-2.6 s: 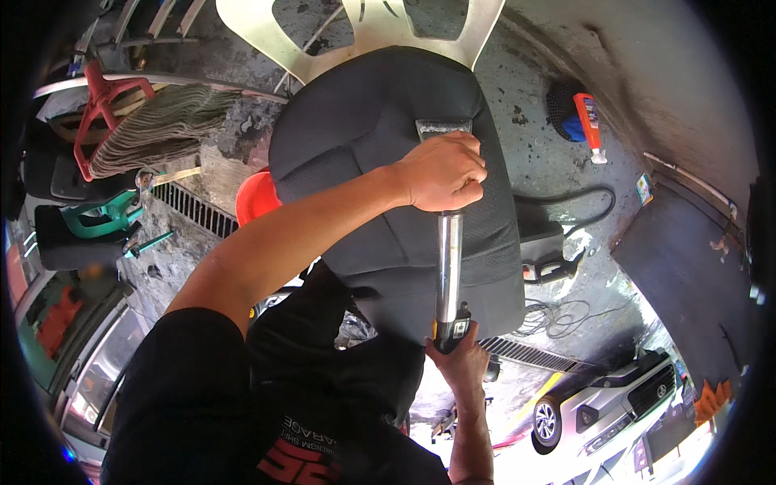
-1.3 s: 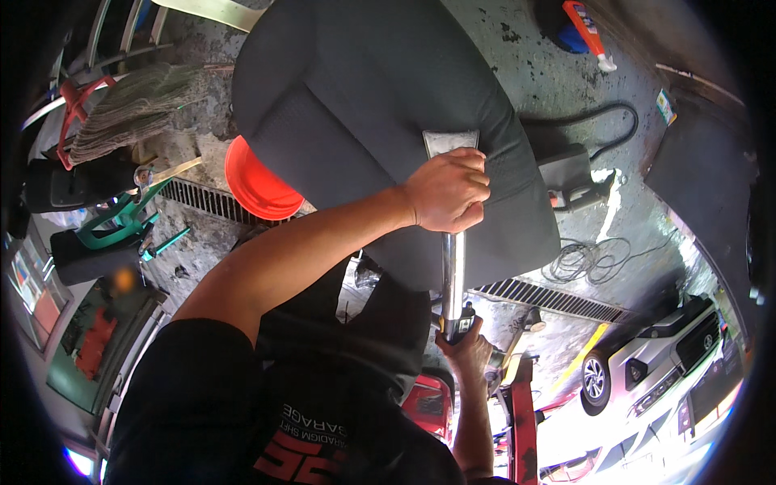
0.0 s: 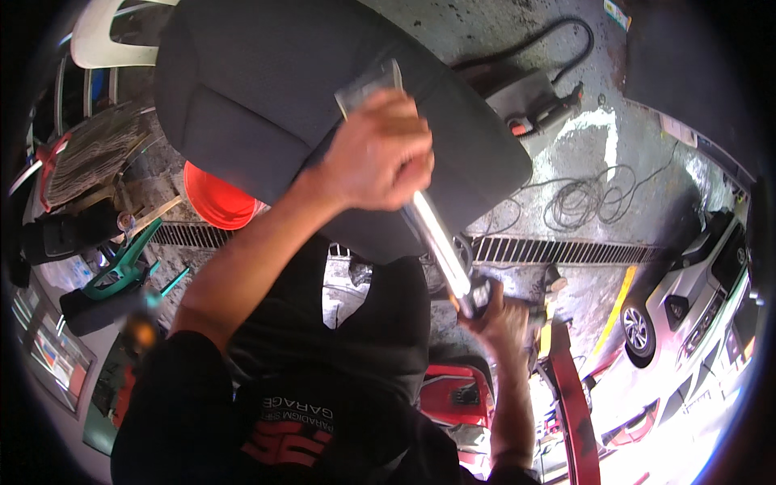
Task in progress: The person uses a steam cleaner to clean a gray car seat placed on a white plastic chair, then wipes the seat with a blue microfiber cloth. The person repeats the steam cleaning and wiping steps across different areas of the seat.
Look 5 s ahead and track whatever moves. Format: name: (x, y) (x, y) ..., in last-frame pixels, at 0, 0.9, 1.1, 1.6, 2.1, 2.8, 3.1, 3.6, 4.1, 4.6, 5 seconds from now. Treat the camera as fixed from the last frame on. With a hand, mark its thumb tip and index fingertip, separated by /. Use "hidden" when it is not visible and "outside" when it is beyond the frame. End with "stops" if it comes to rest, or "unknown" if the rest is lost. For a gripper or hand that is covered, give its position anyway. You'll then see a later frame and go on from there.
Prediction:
metal cleaner wand with clear nozzle and black hose: (427, 224) (489, 234) (499, 242) (517, 267) (548, 306) (426, 267) (374, 262) (210, 97) (211, 127) (216, 166) (228, 199)
left hand: (423, 162)/(405, 163) (490, 187)/(478, 185) (500, 199)/(489, 197) (523, 231)/(515, 231) (565, 274)/(555, 271) (427, 224)/(417, 221) (379, 204)/(349, 201) (229, 16)/(213, 24) (222, 49)/(211, 56) (217, 87)/(207, 92) (225, 123)/(216, 126)
right hand: (460, 312)/(487, 281) (508, 306)/(529, 276) (516, 314)/(536, 284) (524, 330)/(545, 306) (530, 368)/(557, 338) (446, 344)/(474, 314) (391, 357)/(425, 313) (213, 201)/(257, 145) (214, 226)/(257, 177) (229, 256)/(269, 209) (245, 282)/(281, 239)

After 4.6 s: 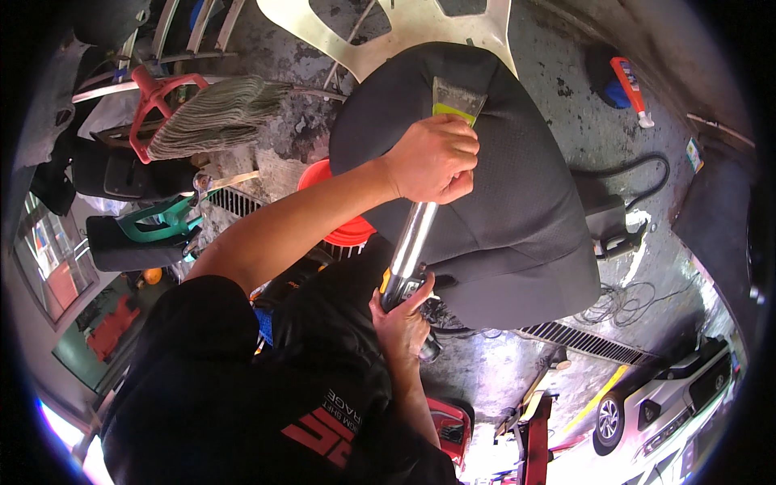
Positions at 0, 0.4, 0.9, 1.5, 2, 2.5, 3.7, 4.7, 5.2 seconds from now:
metal cleaner wand with clear nozzle and black hose: (417, 228) (407, 254) (401, 275) (414, 317) (457, 230) (422, 271) (462, 268) (508, 263) (443, 303)
left hand: (464, 173)/(453, 171) (449, 203)/(440, 199) (436, 229)/(429, 225) (468, 267)/(449, 265) (509, 175)/(501, 171) (466, 223)/(457, 221) (512, 222)/(514, 211) (561, 218)/(579, 196) (492, 265)/(497, 259)
right hand: (376, 293)/(438, 275) (373, 314)/(428, 294) (372, 333)/(423, 315) (370, 387)/(433, 362) (396, 298)/(464, 284) (378, 334)/(433, 317) (403, 322)/(464, 312) (439, 315)/(506, 312) (386, 344)/(441, 340)

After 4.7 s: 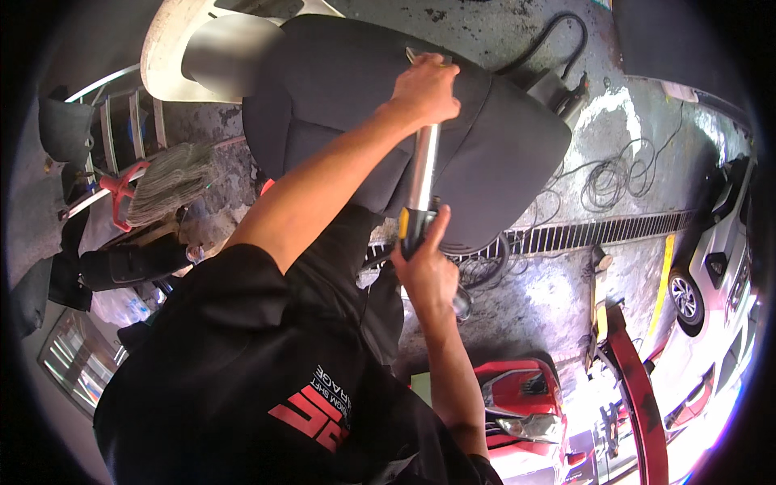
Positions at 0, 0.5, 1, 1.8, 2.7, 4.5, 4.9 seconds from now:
metal cleaner wand with clear nozzle and black hose: (424, 164) (399, 237) (389, 264) (419, 218) (420, 275) (402, 275) (401, 257)
left hand: (447, 99)/(453, 73) (422, 179)/(422, 171) (410, 209)/(406, 205) (459, 161)/(458, 151) (439, 219)/(435, 213) (309, 339)/(287, 351) (307, 340)/(285, 351)
right hand: (397, 248)/(456, 211) (376, 305)/(424, 277) (367, 335)/(414, 303) (384, 286)/(436, 257) (395, 357)/(444, 318) (432, 314)/(431, 288) (426, 299)/(427, 269)

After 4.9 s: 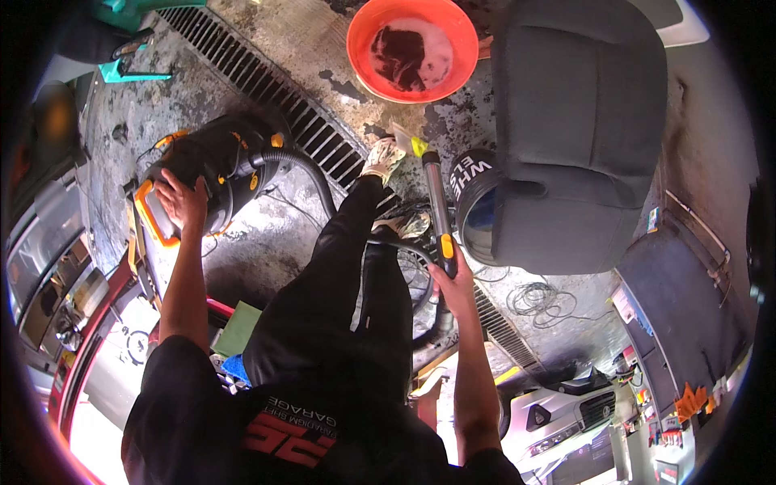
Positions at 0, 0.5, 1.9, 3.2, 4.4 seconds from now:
metal cleaner wand with clear nozzle and black hose: (438, 200) (438, 175) (419, 193) stops
blue microfiber cloth: (484, 212) (484, 212) (469, 245) (463, 274) (633, 134)
left hand: (199, 178)/(161, 169) (269, 166)/(247, 134) (470, 225)/(469, 231) (483, 282)/(480, 273) (548, 20)/outside
right hand: (429, 266)/(449, 236) (421, 222)/(444, 199) (469, 269)/(478, 259) (483, 278)/(476, 269) (632, 132)/(659, 138)

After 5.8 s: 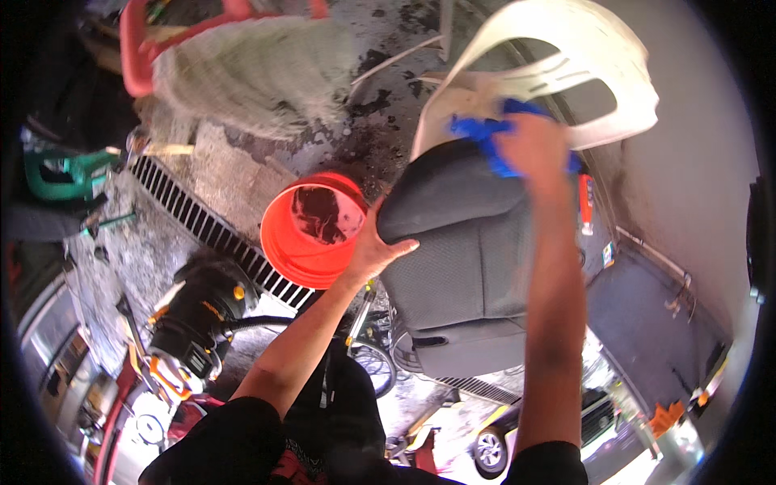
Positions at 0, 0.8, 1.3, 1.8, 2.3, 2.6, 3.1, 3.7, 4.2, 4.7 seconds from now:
blue microfiber cloth: (509, 136) (558, 172) (514, 231) (539, 319) (551, 328) (557, 228) (505, 243) (429, 221) (393, 233) (560, 311)
left hand: (421, 236)/(386, 192) (392, 221)/(377, 195) (440, 199)/(421, 159) (467, 234)/(480, 205) (462, 230)/(476, 201) (467, 229)/(480, 201) (464, 182)/(440, 135) (470, 171)/(448, 132) (470, 167)/(445, 134) (462, 156)/(435, 111)
right hand: (492, 140)/(502, 131) (522, 180)/(549, 152) (508, 217)/(541, 208) (556, 304)/(560, 305) (556, 307)/(559, 309) (540, 194)/(546, 201) (484, 210)/(490, 220) (382, 237)/(399, 230) (357, 250)/(363, 243) (539, 310)/(547, 314)

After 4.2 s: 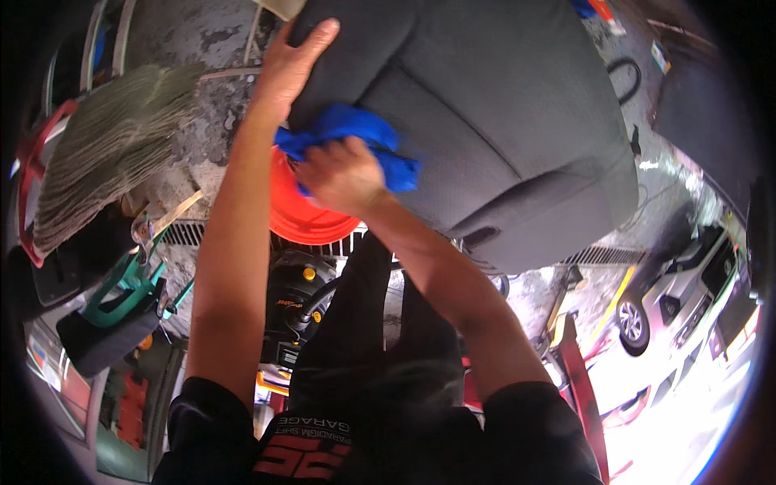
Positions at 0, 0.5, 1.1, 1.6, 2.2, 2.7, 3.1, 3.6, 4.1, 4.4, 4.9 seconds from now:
blue microfiber cloth: (352, 143) (627, 134) (620, 159) (561, 214) (575, 226) (515, 259) (487, 272) (475, 262) (464, 251) (482, 282) (467, 262)
left hand: (341, 22)/(316, 17) (328, 20)/(283, 10) (509, 114)/(508, 74) (527, 144)/(524, 105) unknown
right hand: (323, 185)/(326, 175) (599, 143)/(612, 145) (598, 155)/(604, 167) (558, 196)/(562, 207) (565, 203)/(591, 205) (532, 247)/(535, 257) (475, 274)/(487, 268) (464, 217)/(472, 209) (464, 250)/(472, 242) (491, 280)/(478, 278) (478, 268)/(481, 259)

